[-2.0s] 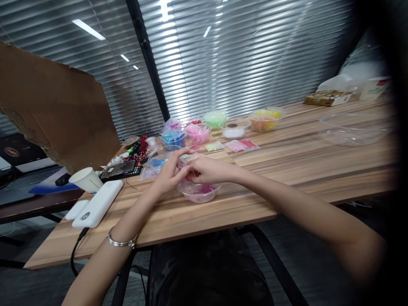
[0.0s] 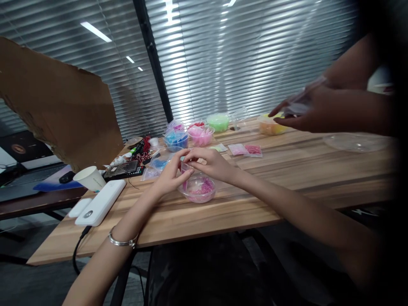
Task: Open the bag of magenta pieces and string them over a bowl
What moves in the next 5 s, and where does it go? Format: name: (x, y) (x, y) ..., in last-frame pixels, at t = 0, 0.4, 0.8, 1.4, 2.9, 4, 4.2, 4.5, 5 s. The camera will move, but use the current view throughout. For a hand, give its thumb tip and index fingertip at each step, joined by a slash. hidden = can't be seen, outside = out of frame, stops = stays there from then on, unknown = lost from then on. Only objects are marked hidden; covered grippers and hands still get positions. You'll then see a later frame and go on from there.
right hand: (191, 163)/(184, 164) (195, 161)/(190, 162) (195, 175)/(198, 181) (201, 185)/(203, 188) (191, 178)/(187, 180) (190, 160)/(189, 161) stops

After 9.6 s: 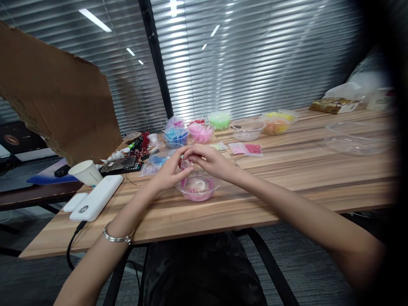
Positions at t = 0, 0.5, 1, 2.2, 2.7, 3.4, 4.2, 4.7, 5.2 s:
string of magenta pieces: (185, 173) (184, 173) (185, 172) (184, 173) (183, 174) (181, 177) (180, 180) (180, 178) (181, 174)
left hand: (195, 169)/(194, 149) (195, 170)/(195, 149) (195, 169)/(195, 149) (195, 168)/(195, 149) (195, 170)/(196, 149) (190, 167)/(192, 148) (182, 163)/(185, 150) (181, 163)/(184, 149) (178, 163)/(185, 151)
right hand: (192, 157)/(185, 159) (191, 160)/(184, 161) (193, 158)/(187, 161) (192, 158)/(182, 157) (191, 161)/(182, 160) (192, 162)/(182, 163) (191, 163)/(178, 157) (190, 165)/(175, 155) (215, 137)/(206, 136)

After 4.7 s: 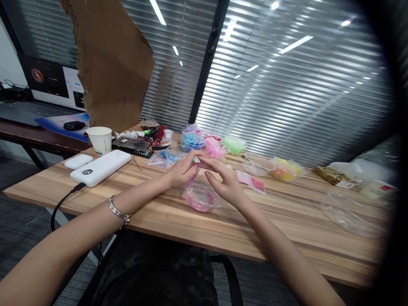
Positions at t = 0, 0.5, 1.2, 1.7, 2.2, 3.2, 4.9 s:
clear bowl of magenta pieces: (202, 196) (202, 196) (207, 190) (207, 188) (209, 187) (210, 188) (213, 192)
empty clear plastic bowl: (257, 165) (257, 165) (261, 165) (233, 142) (225, 153) hidden (188, 162)
string of magenta pieces: (191, 181) (192, 178) (194, 175) (194, 172) (195, 172) (194, 177) (196, 182)
left hand: (198, 168)/(206, 157) (194, 166)/(205, 159) (203, 172)/(208, 158) (204, 170)/(208, 159) (204, 172)/(208, 162) (204, 175)/(209, 166) (206, 183)/(209, 180)
right hand: (206, 173)/(198, 159) (240, 159)/(233, 155) (263, 166)/(258, 164) (240, 159)/(233, 159) (243, 159)/(237, 149) unknown

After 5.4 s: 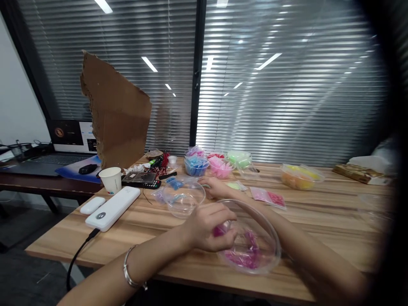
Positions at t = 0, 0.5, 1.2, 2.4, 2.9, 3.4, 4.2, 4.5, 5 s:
clear bowl of magenta pieces: (245, 237) (253, 244) (253, 243) (249, 241) (234, 223) (225, 221) (219, 222) stops
empty clear plastic bowl: (189, 196) (184, 198) (184, 198) (184, 197) (204, 186) (206, 180) stops
string of magenta pieces: (221, 229) (224, 238) (224, 238) (223, 235) (211, 214) (206, 207) (204, 212) (205, 212) (207, 213)
left hand: (236, 234)/(238, 225) (242, 243)/(243, 231) (241, 243)/(243, 233) (237, 239)/(241, 231) (224, 214)/(226, 210) (213, 200)/(217, 196) (212, 196)/(214, 185) (214, 198)/(214, 183) (220, 204)/(222, 185)

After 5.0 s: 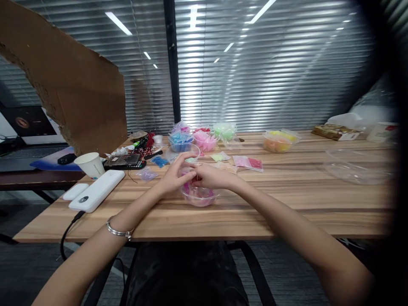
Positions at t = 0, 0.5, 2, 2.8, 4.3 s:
left hand: (197, 173)/(198, 156) (197, 176)/(191, 149) (195, 172)/(188, 154) (197, 175)/(191, 153) (196, 174)/(193, 157)
right hand: (195, 183)/(193, 185) (192, 162)/(188, 161) (200, 172)/(192, 172) (200, 182)/(197, 186) (201, 188)/(203, 190)

